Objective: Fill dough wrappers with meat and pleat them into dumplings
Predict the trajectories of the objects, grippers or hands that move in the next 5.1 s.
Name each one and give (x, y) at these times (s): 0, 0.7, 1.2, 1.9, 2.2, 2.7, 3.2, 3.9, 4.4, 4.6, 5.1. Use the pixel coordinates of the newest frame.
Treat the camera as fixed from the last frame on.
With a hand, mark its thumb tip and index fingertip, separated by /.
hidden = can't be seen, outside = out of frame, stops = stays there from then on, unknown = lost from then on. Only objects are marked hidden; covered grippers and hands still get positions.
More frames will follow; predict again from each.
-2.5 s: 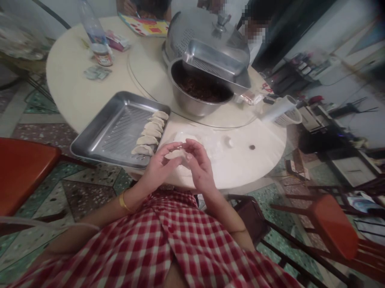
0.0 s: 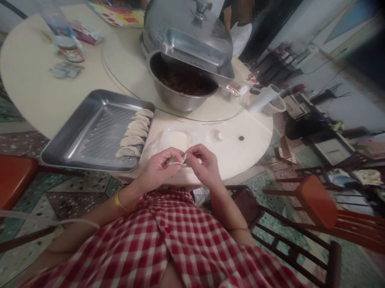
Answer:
left hand: (181, 166)/(180, 164) (181, 160)/(180, 158) (179, 155)/(178, 156) (180, 158)/(181, 156) (181, 157)/(182, 157) (184, 158)/(183, 157) (184, 159)/(184, 158) (185, 166)/(183, 155) (184, 165)/(178, 157) (182, 164)/(176, 161) (179, 165)/(178, 165)
right hand: (187, 155)/(186, 157) (185, 156)/(185, 159) (183, 160)/(181, 157) (196, 162)/(193, 158) (189, 165)/(187, 161) (191, 161)/(188, 162) (190, 161)/(186, 160) (190, 162)/(187, 153) (189, 163)/(184, 161) (187, 168)/(186, 158) (188, 168)/(189, 164)

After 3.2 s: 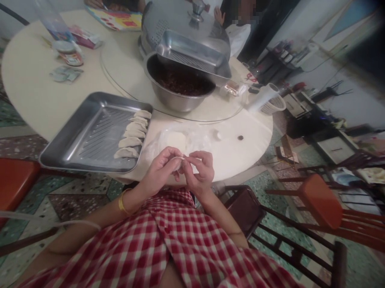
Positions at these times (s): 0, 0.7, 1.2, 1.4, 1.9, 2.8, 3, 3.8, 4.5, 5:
left hand: (180, 159)/(181, 158) (182, 166)/(180, 155) (180, 165)/(175, 157) (178, 164)/(172, 162) (175, 166)/(175, 165) (179, 162)/(177, 163) (179, 162)/(176, 163) (179, 165)/(177, 167) (176, 162)/(178, 164) (175, 162)/(177, 160)
right hand: (187, 161)/(182, 160) (187, 162)/(184, 153) (186, 163)/(181, 161) (184, 168)/(183, 158) (185, 168)/(185, 164) (189, 170)/(186, 165) (187, 166)/(185, 161) (183, 170)/(181, 166) (180, 168)/(179, 167) (181, 169)/(182, 148)

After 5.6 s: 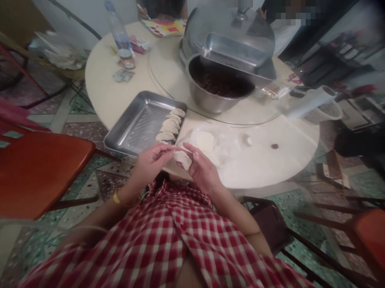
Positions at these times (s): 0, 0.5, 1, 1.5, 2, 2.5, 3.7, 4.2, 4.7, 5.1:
pleated dumpling: (182, 159) (169, 170) (172, 169) (162, 154) (160, 151) (160, 154) hidden (157, 155) stops
left hand: (172, 153)/(175, 148) (167, 173)/(171, 162) (168, 164)/(171, 164) (162, 148)/(164, 149) (163, 148)/(163, 150) (162, 153)/(165, 152) unknown
right hand: (193, 151)/(185, 146) (183, 157)/(172, 155) (180, 153)/(168, 152) (185, 149)/(174, 146) (206, 150)/(196, 149) (208, 151)/(199, 150) (217, 154)/(209, 152) (219, 156)/(211, 153) (235, 156)/(231, 151) (208, 147)/(205, 147)

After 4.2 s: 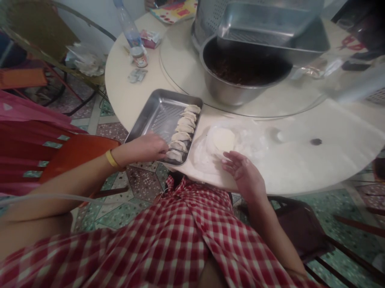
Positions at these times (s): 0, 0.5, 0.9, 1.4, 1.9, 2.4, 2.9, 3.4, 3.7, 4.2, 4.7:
round dough wrapper: (224, 139) (224, 139) (224, 139) (224, 139) (224, 139) (223, 140) (224, 138) (233, 136) (245, 131) (262, 143) (241, 157)
right hand: (242, 157)/(232, 154) (263, 159)/(258, 151) (228, 146)/(224, 145) (224, 145)/(223, 149) (226, 146)/(224, 148) (227, 144)/(226, 149) (229, 141)/(226, 141) (238, 126)/(239, 130) (251, 115)/(251, 118) (262, 125)/(261, 126) (244, 140)/(247, 142)

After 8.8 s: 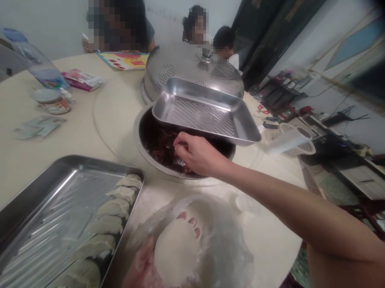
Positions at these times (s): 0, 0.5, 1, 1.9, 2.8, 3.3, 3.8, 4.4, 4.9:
metal spoon: (176, 149) (172, 144) (210, 165) outside (220, 277) outside (210, 284) outside outside
scoop of meat filling: hidden (150, 147) (181, 158) (174, 268) (178, 248) (178, 248) (179, 247) (176, 246) (174, 244)
left hand: (158, 232)/(170, 218) (157, 229)/(172, 214) (151, 231)/(174, 217) (157, 227)/(183, 218) (156, 227)/(184, 217) (154, 228)/(185, 216) (155, 228)/(185, 217) (156, 226)/(184, 216) (154, 226)/(181, 219)
right hand: (179, 147)/(174, 151) (183, 144)/(181, 142) (252, 172)/(244, 173) outside outside outside outside outside outside

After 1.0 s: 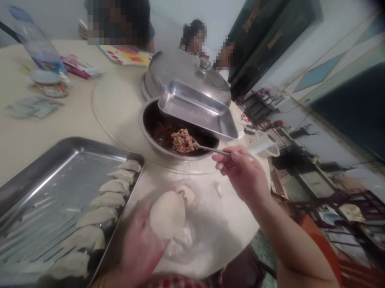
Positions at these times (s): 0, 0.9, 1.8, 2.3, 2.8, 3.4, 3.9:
metal spoon: (203, 147) (192, 238) (205, 220) (198, 225) (198, 223) (198, 226) (188, 237)
scoop of meat filling: (183, 142) (172, 219) (173, 212) (172, 213) (173, 212) (170, 212) (169, 210)
left hand: (152, 199)/(171, 189) (156, 197)/(177, 191) (155, 197)/(178, 190) (155, 198)/(179, 190) (155, 197)/(179, 191) (155, 197)/(178, 191) (154, 196)/(176, 192)
right hand: (230, 152)/(225, 153) (214, 272)/(202, 270) (232, 241)/(227, 236) (222, 254)/(216, 252) (219, 248)/(211, 244) (226, 256)/(219, 255) (215, 264)/(205, 263)

